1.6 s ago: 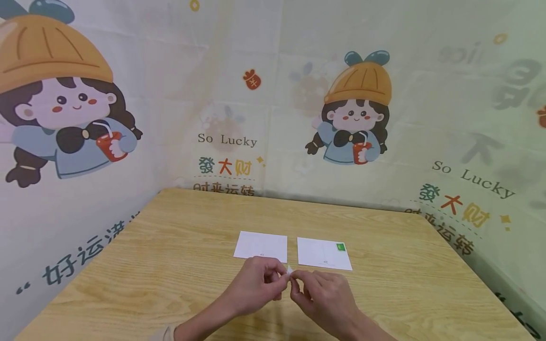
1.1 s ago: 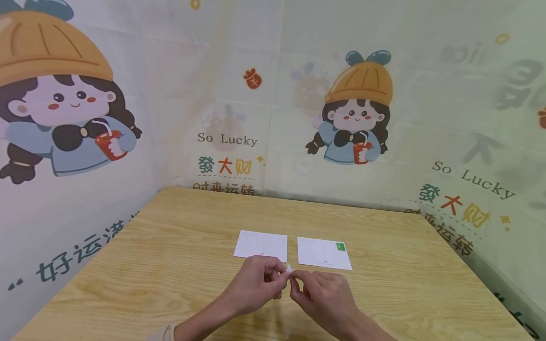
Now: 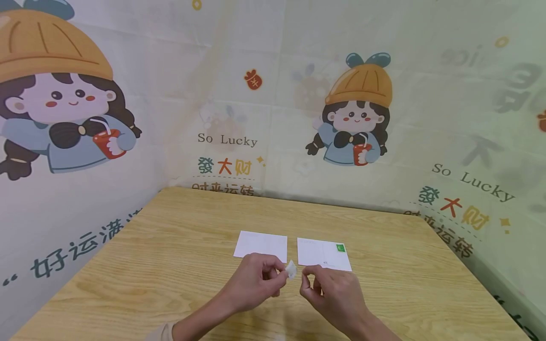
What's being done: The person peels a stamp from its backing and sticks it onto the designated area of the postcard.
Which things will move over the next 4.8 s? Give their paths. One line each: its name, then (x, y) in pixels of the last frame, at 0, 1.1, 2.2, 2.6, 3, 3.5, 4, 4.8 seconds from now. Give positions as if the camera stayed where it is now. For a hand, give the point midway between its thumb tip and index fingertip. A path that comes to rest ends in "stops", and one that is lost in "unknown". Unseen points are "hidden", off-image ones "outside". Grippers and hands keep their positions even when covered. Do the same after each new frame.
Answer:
green postage stamp with white back: (291, 269) (290, 264) (289, 267) (290, 263) (289, 254) (288, 245) (289, 242) (283, 238)
left hand: (290, 282) (286, 276) (285, 275) (276, 259) (263, 242) (252, 231) (245, 229) (241, 245)
right hand: (305, 281) (299, 281) (296, 279) (295, 272) (295, 265) (294, 256) (293, 251) (285, 244)

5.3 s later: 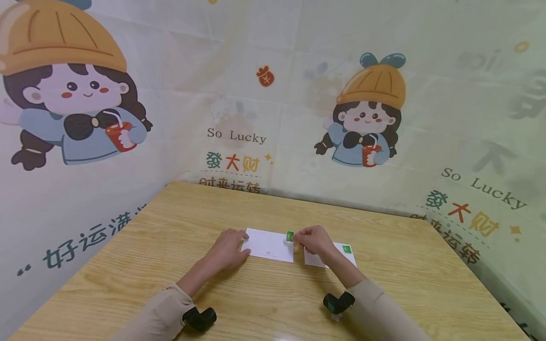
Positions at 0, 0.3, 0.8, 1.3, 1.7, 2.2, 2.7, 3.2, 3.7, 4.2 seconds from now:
right hand: (293, 242) (291, 243) (292, 245) (293, 247) (292, 247) (293, 239) (287, 243) (282, 247) stops

